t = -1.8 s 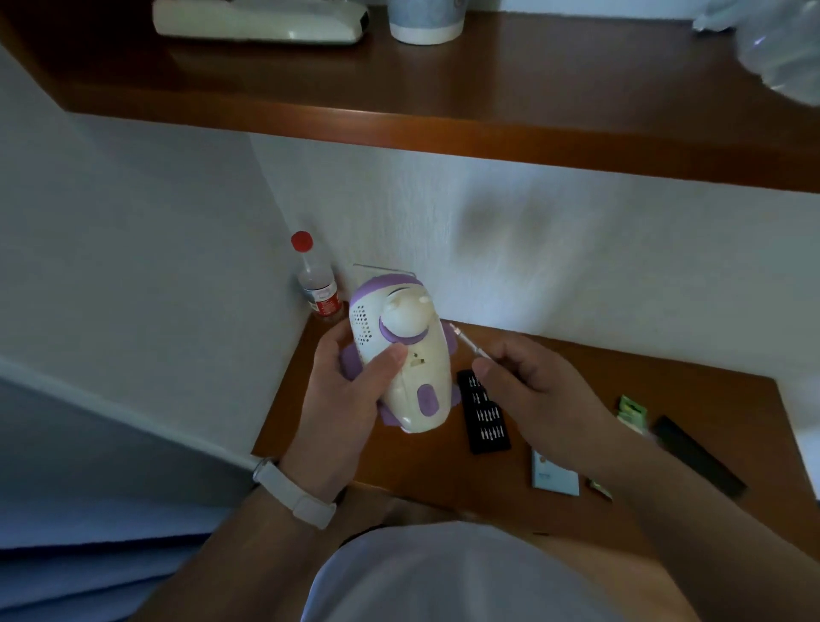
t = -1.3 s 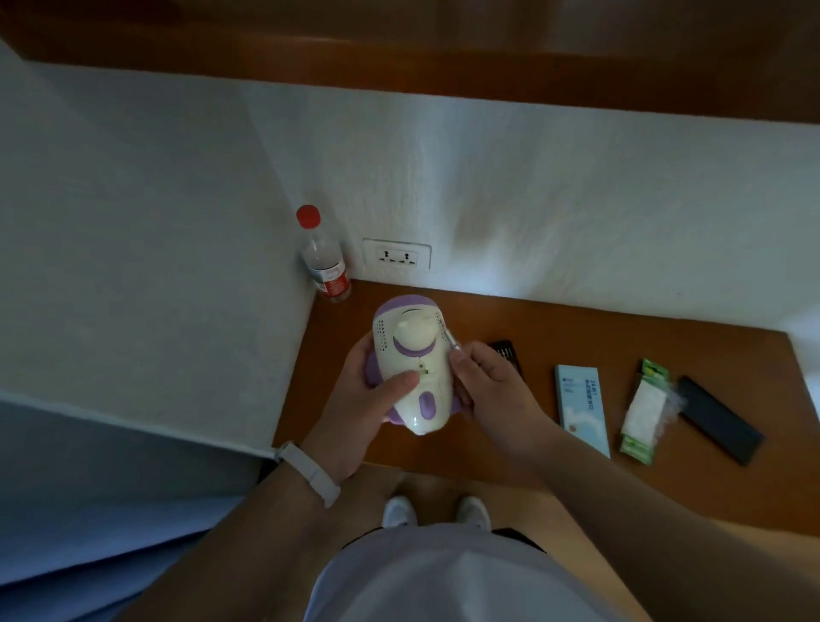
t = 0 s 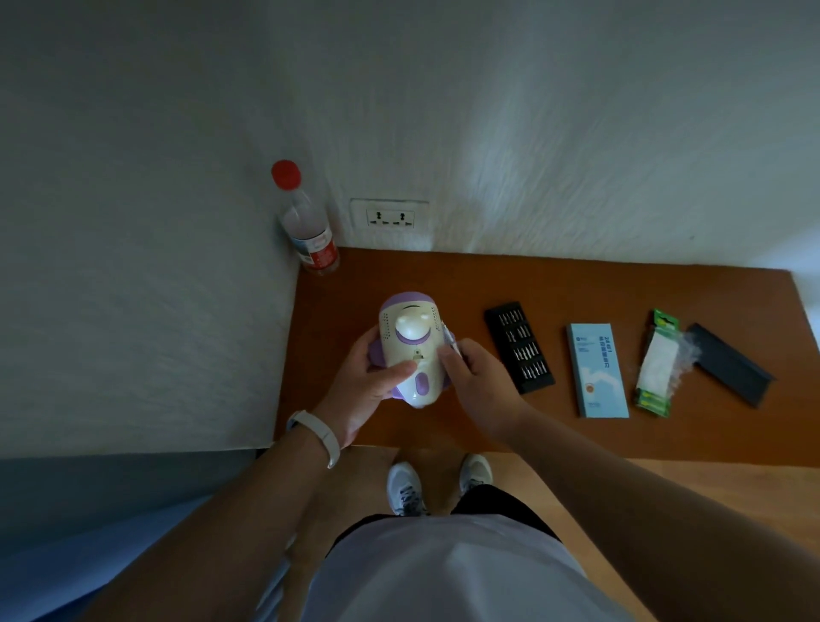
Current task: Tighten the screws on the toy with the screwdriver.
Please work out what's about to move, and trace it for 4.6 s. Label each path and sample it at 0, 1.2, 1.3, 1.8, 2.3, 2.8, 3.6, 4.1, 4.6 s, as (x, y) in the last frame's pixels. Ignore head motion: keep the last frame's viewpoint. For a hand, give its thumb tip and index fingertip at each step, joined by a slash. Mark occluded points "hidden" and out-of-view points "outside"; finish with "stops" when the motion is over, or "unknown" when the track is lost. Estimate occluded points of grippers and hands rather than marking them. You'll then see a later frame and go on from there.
silver screwdriver: (454, 344) (506, 361) (518, 373) (588, 387) (605, 411) (532, 377) (507, 348) stops
left hand: (420, 369)/(405, 328) (492, 356)/(511, 350) (507, 350)/(524, 349) (588, 360)/(595, 364) (610, 381)/(617, 382) (526, 356)/(529, 356) (501, 324)/(498, 327) (504, 332)/(499, 326) (501, 345)/(494, 324)
right hand: (443, 347)/(446, 367) (505, 368)/(500, 408) (519, 367)/(516, 401) (613, 342)/(614, 352) (616, 365)/(618, 374) (600, 339)/(598, 345) (518, 328)/(521, 336) stops

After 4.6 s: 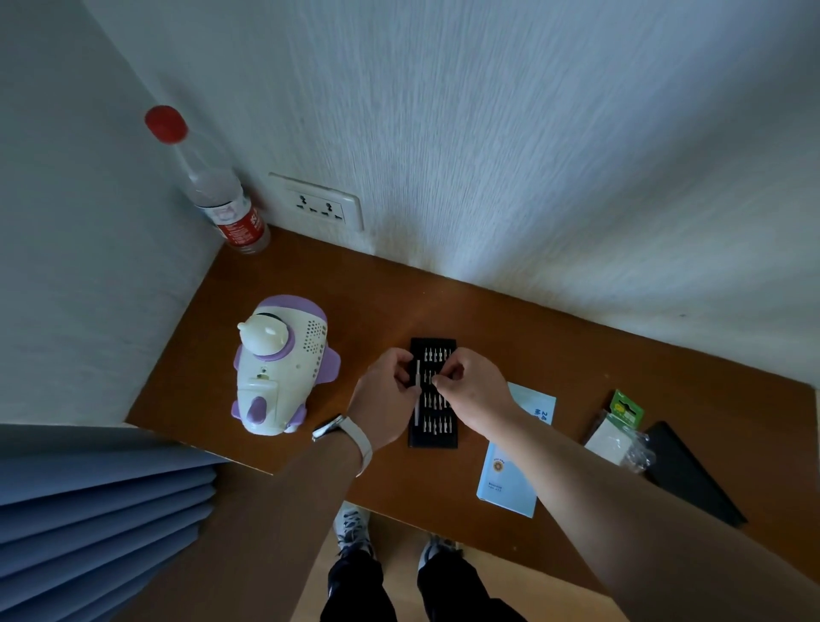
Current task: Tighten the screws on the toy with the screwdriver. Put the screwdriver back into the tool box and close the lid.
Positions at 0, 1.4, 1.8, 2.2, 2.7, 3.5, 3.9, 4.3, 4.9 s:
silver screwdriver: (418, 392) (426, 368) (452, 381) (515, 403) (550, 415) (351, 396) (112, 507) (9, 515) outside
black screwdriver bit tray: (433, 395) (444, 390) (471, 397) (550, 428) (592, 449) (383, 450) outside hidden hidden
black tool box cover: (689, 475) (679, 475) (670, 473) (663, 472) (671, 488) (478, 476) (369, 530) (276, 555) (248, 591)
left hand: (413, 384)/(413, 358) (461, 407)/(413, 367) (474, 399)/(455, 392) (544, 420)/(532, 413) (589, 432)/(574, 414) (408, 423)/(427, 370) outside/(228, 463) unknown
right hand: (435, 373)/(441, 377) (669, 492)/(671, 477) (680, 491)/(716, 471) (679, 502)/(710, 487) (715, 516)/(707, 510) outside/(485, 470) outside unknown

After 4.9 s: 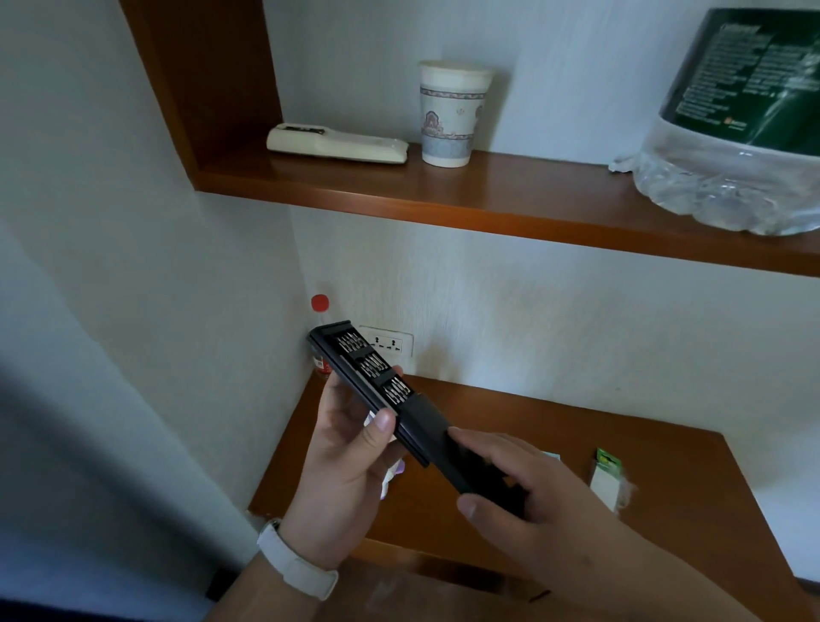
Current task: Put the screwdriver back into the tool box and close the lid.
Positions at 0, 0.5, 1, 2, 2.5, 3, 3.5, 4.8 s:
silver screwdriver: (382, 386) (355, 380) hidden hidden hidden hidden hidden (402, 410)
black screwdriver bit tray: (368, 375) (356, 374) (362, 372) (388, 359) (386, 358) (362, 348) (362, 344) (403, 388)
black tool box cover: (459, 455) (464, 464) (461, 454) (459, 420) (465, 420) (476, 427) (469, 424) (495, 419)
left hand: (400, 406)/(380, 364) (384, 395)/(363, 352) (392, 398)/(375, 355) (421, 391)/(403, 349) (419, 386)/(398, 351) (391, 364)/(375, 334) (385, 357)/(370, 331) (370, 365)/(370, 339)
right hand: (454, 497)/(442, 430) (463, 506)/(443, 433) (458, 495)/(438, 427) (457, 455)/(440, 395) (469, 452)/(450, 398) (482, 462)/(461, 408) (475, 457)/(451, 404) (495, 452)/(479, 393)

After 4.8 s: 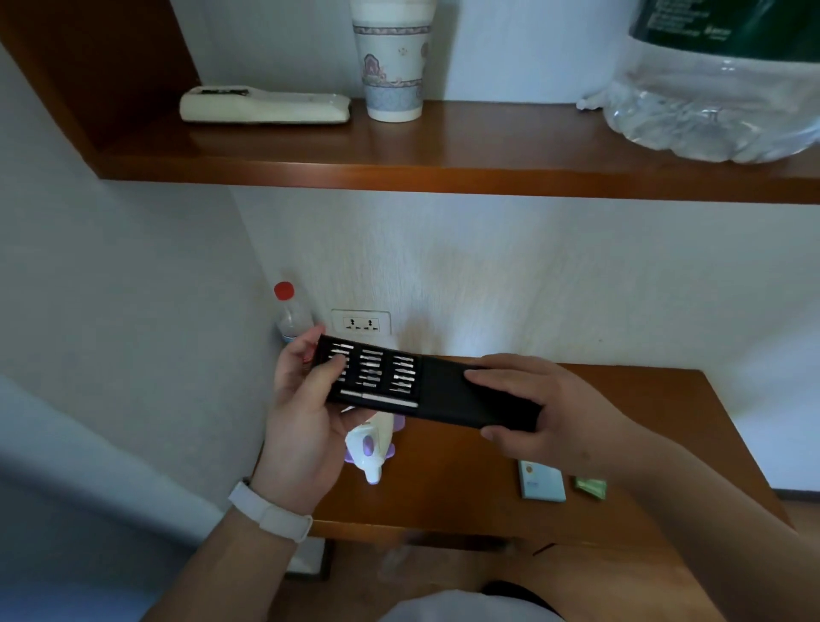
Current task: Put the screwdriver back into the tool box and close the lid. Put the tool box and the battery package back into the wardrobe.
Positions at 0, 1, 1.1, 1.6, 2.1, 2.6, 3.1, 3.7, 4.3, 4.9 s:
silver screwdriver: (379, 399) (388, 435) hidden hidden hidden hidden hidden hidden hidden hidden
black screwdriver bit tray: (378, 376) (374, 412) (368, 409) (428, 418) (465, 425) (513, 437) (506, 458) (502, 465) (500, 462) (513, 466)
black tool box cover: (479, 396) (469, 404) (464, 404) (433, 418) (465, 425) (513, 437) (506, 458) (502, 465) (500, 462) (513, 466)
green and white battery package: (589, 486) (589, 486) (589, 486) (589, 486) (589, 486) (589, 486) (633, 421) (617, 418) (570, 412) (564, 416)
left hand: (338, 355)/(334, 326) (391, 397)/(367, 378) (396, 406)/(373, 377) (418, 413)/(392, 376) (450, 424)/(441, 395) (520, 436)/(514, 414) (510, 458)/(506, 445) (505, 463)/(501, 452) (502, 460)/(499, 447) (513, 463)/(513, 451)
right hand: (482, 431)/(460, 370) (490, 391)/(504, 362) (480, 396)/(496, 365) (458, 402)/(475, 372) (500, 429)/(506, 428) (552, 454)/(549, 464) (596, 474)/(613, 481) (573, 464)/(605, 466) (529, 465)/(557, 460) (531, 473)/(544, 468)

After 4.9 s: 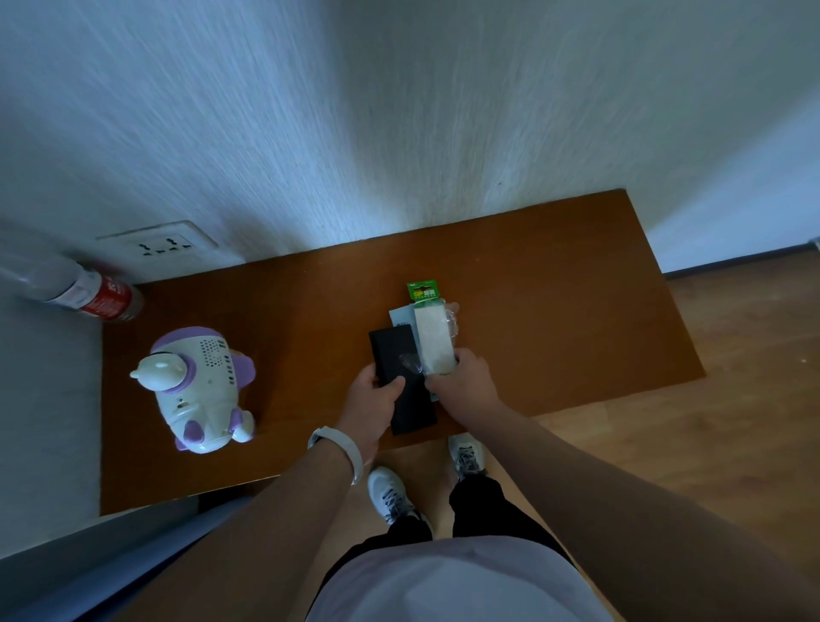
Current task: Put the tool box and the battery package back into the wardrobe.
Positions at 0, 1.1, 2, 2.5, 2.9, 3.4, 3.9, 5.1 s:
black screwdriver bit tray: (402, 378) (416, 377) (544, 458) outside outside outside outside outside
black tool box cover: (402, 378) (416, 377) (544, 458) outside outside outside outside outside
light blue cardboard box: (407, 327) (462, 356) (655, 541) outside outside outside outside hidden
green and white battery package: (433, 333) (473, 337) (683, 507) outside outside outside outside outside
left hand: (402, 375)/(401, 360) (413, 371)/(414, 358) (544, 447)/(563, 431) outside outside outside outside outside
right hand: (423, 381)/(444, 361) (465, 377)/(475, 362) (617, 529)/(631, 512) outside outside outside outside outside

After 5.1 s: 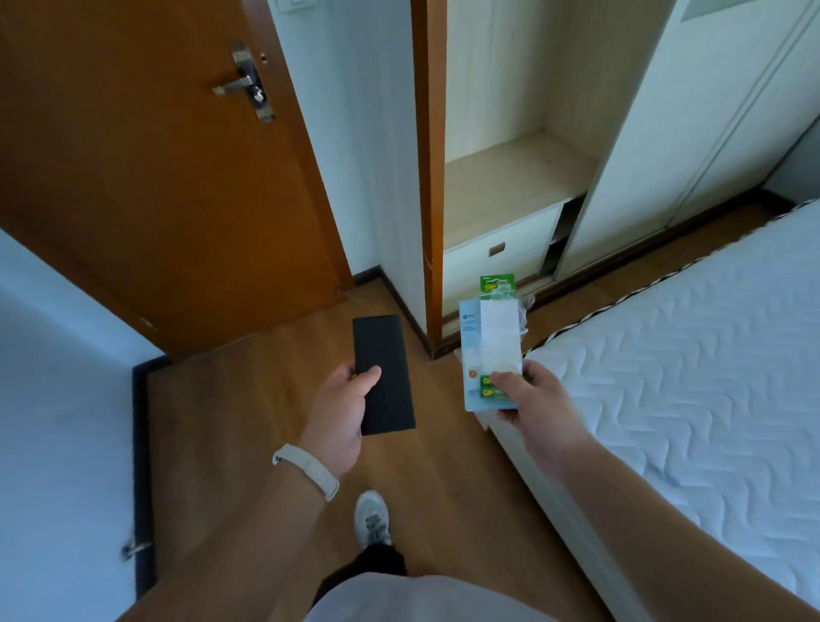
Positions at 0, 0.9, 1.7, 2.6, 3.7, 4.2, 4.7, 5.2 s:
black screwdriver bit tray: (383, 375) (428, 189) (493, 142) (493, 147) (501, 137) (484, 161) (466, 197) (460, 204)
black tool box cover: (383, 375) (428, 189) (493, 142) (493, 147) (501, 137) (484, 161) (466, 197) (460, 204)
light blue cardboard box: (479, 355) (479, 180) (527, 140) (535, 135) (529, 127) (507, 151) (486, 187) (479, 190)
green and white battery package: (500, 336) (495, 166) (541, 131) (550, 126) (535, 119) (510, 145) (490, 180) (484, 183)
left hand: (377, 368)/(382, 361) (428, 180)/(431, 181) (491, 136)/(494, 136) (492, 139)/(493, 140) (501, 133)/(496, 135) (482, 161)/(481, 158) (464, 196)/(463, 194) (458, 200)/(453, 204)
right hand: (491, 368)/(494, 364) (483, 190)/(487, 191) (532, 144)/(535, 148) (539, 139)/(543, 143) (539, 128)/(536, 132) (514, 154)/(516, 153) (495, 188)/(494, 188) (489, 191)/(493, 193)

